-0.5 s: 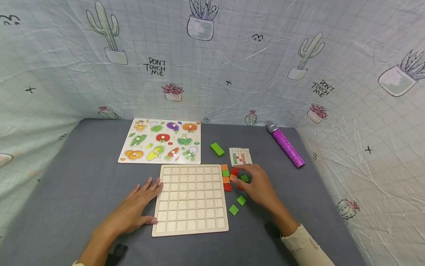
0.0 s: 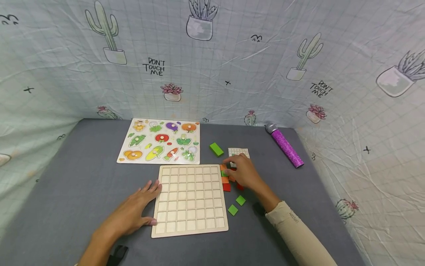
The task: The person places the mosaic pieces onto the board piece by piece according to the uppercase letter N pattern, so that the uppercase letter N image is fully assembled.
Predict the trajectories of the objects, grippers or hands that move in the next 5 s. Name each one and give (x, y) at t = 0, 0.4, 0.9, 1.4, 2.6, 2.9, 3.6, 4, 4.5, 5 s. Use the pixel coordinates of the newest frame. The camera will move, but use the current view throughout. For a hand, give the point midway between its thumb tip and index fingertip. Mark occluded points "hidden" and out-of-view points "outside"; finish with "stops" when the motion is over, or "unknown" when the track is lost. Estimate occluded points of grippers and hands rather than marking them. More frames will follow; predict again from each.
orange square tile: (223, 168) (224, 168) (223, 168) (205, 181) (199, 186) stops
orange square tile: hidden hidden hidden hidden hidden hidden (233, 180) (233, 180) (221, 182) (205, 194)
right hand: (222, 167) (220, 167) (219, 168) (205, 180) (211, 179) (224, 178) (229, 180) (229, 180) (220, 183) (205, 193)

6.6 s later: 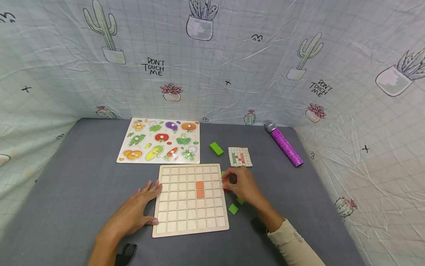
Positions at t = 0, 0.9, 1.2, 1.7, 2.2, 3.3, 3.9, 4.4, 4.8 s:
orange square tile: (225, 181) (226, 184) (225, 185) (213, 195) (202, 202) stops
red square tile: (234, 171) (234, 171) (234, 171) (234, 171) (234, 171) hidden (234, 171) (232, 176) (230, 182)
right hand: (221, 184) (224, 184) (222, 184) (213, 195) (203, 202) (221, 184) (230, 172) (229, 176) (228, 181)

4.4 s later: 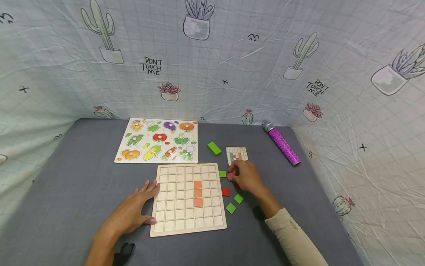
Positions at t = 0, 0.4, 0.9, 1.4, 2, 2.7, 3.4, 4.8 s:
red square tile: (230, 175) (228, 181) (214, 195) (200, 210) stops
red square tile: (226, 192) (226, 192) (226, 192) (226, 192) (226, 192) (226, 192) (227, 193) (195, 202)
right hand: (227, 176) (225, 180) (214, 195) (202, 209) (200, 212) (217, 196) (224, 195) (196, 202)

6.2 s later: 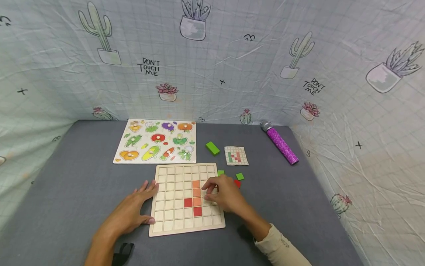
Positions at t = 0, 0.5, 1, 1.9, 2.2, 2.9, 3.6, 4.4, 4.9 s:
red square tile: (237, 183) (237, 183) (237, 184) (235, 185) (235, 187) (213, 189) (189, 195) (179, 195) (179, 194)
right hand: (202, 196) (223, 185) (235, 182) (233, 187) (232, 187) (213, 189) (189, 195) (179, 194) (180, 194)

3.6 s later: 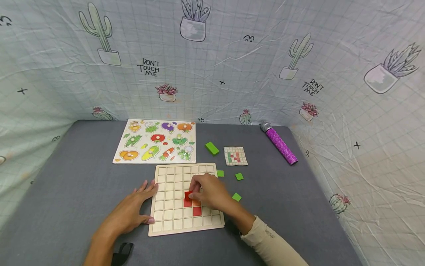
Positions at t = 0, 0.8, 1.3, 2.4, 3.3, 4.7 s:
red square tile: (189, 195) (178, 194) stops
green square tile: (220, 174) (220, 174) (220, 174) (220, 174) (222, 173) (186, 185)
right hand: (189, 195) (179, 194) (180, 194) (209, 180) (219, 175) (186, 183)

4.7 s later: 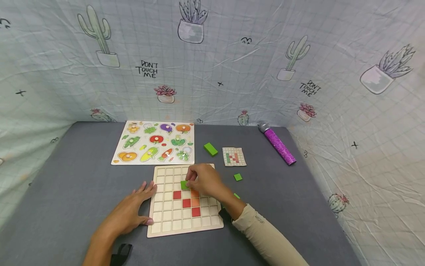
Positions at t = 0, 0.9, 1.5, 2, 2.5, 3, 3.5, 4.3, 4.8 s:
green square tile: (185, 185) (168, 187) stops
green square tile: (238, 177) (238, 177) (238, 177) (237, 176) (237, 176) (237, 177) (232, 180) (211, 184) (190, 191)
right hand: (185, 184) (169, 185) (179, 181) (208, 177) (233, 176) (238, 177) (231, 181) (211, 183) (191, 190)

